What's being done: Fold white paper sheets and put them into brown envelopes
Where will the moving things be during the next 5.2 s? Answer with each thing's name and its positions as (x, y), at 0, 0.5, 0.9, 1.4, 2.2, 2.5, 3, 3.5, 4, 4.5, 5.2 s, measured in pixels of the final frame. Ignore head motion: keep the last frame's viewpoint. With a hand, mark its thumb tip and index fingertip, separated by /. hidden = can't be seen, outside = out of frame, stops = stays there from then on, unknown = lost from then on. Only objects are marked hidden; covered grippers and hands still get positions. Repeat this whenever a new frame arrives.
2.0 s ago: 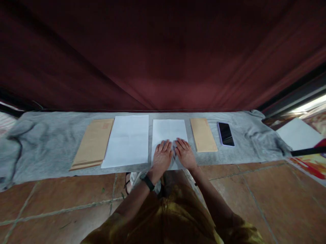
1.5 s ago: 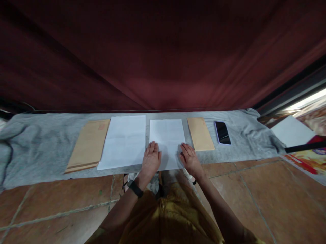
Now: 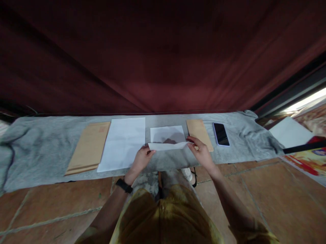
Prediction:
left hand: (154, 151)/(156, 152) (154, 147)/(153, 151) (154, 146)/(153, 149) (153, 146)/(151, 141) (158, 149)/(160, 143) (170, 156)/(170, 147) (167, 161)/(161, 149) (166, 161)/(158, 150) (170, 161)/(168, 150) (168, 161)/(162, 150) (165, 161)/(157, 150)
right hand: (189, 145)/(187, 138) (184, 151)/(185, 139) (174, 153)/(171, 143) (171, 155)/(169, 145) (171, 155)/(169, 146) (172, 154)/(169, 146) (175, 157)/(175, 146) (178, 158)/(182, 146) (173, 158)/(172, 149) (177, 157)/(178, 147) (179, 156)/(184, 145)

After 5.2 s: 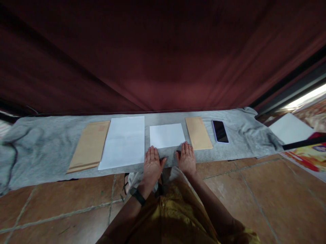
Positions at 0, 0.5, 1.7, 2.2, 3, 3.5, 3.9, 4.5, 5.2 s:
white paper sheet: (167, 136) (167, 135) (167, 136) (167, 136) (167, 137) (168, 143) stops
left hand: (164, 158)/(156, 148) (164, 158)/(157, 149) (155, 150)/(155, 144) (153, 148)/(151, 140) (154, 149)/(154, 148) (155, 154)/(153, 152) (155, 159)/(155, 152) (168, 167)/(165, 157) (166, 168)/(161, 156)
right hand: (178, 153)/(183, 143) (170, 155)/(171, 145) (170, 150)/(168, 142) (169, 151)/(168, 142) (170, 154)/(168, 146) (169, 166)/(166, 156) (167, 167)/(164, 156) (170, 167)/(166, 156) (179, 163)/(178, 153)

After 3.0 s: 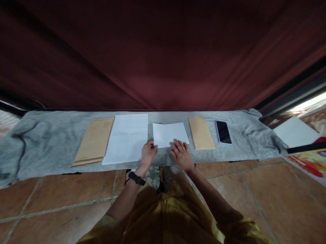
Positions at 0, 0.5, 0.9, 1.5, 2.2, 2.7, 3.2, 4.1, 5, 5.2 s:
white paper sheet: (170, 135) (171, 141) stops
left hand: (156, 147)/(157, 145) (158, 152)/(156, 150) (158, 157)/(157, 150) (170, 165)/(167, 155) (168, 166)/(163, 154) (167, 166)/(162, 154) (177, 165)/(173, 152) (172, 166)/(171, 154) (166, 167)/(161, 155) (168, 163)/(164, 152)
right hand: (172, 152)/(171, 144) (171, 164)/(169, 154) (169, 165)/(166, 154) (172, 165)/(169, 154) (181, 161)/(180, 151) (188, 161)/(188, 150) (188, 161)/(188, 150) (176, 161)/(177, 151) (188, 160)/(188, 151) (187, 160)/(188, 151)

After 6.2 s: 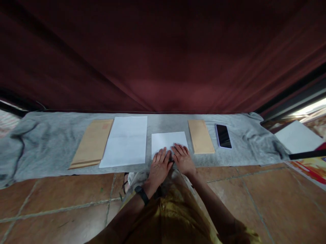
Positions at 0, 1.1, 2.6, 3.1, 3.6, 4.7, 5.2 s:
left hand: (171, 163)/(170, 153) (171, 163)/(171, 153) (166, 164)/(167, 155) (162, 159)/(159, 150) unknown
right hand: (173, 156)/(171, 148) (172, 155)/(170, 147) (187, 166)/(187, 156) (176, 160)/(176, 150) (176, 161)/(176, 151) (177, 159)/(177, 148) (184, 152)/(181, 154)

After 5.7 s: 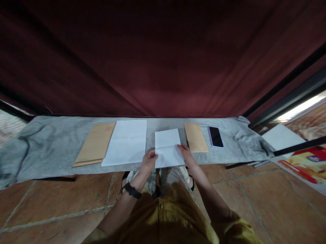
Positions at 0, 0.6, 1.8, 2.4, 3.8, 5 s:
left hand: (159, 157)/(158, 152) (157, 154)/(157, 150) (166, 159)/(159, 149) (177, 148)/(176, 142) (164, 165)/(163, 153) (155, 166)/(160, 162)
right hand: (178, 145)/(176, 145) (177, 156)/(174, 149) (175, 153)/(173, 146) (175, 154)/(174, 146) (178, 165)/(177, 153) (183, 160)/(178, 154)

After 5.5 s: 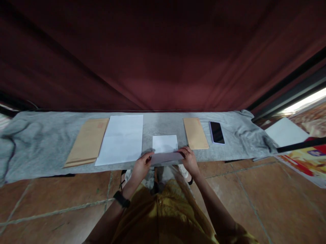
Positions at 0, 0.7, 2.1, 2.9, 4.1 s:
left hand: (150, 160)/(154, 154) (153, 151)/(152, 145) (152, 150)/(151, 145) (163, 155)/(165, 149) (169, 165)/(169, 153)
right hand: (181, 154)/(177, 152) (178, 150)/(178, 151) (177, 150)/(175, 145) (177, 150)/(175, 144) (170, 158)/(168, 149)

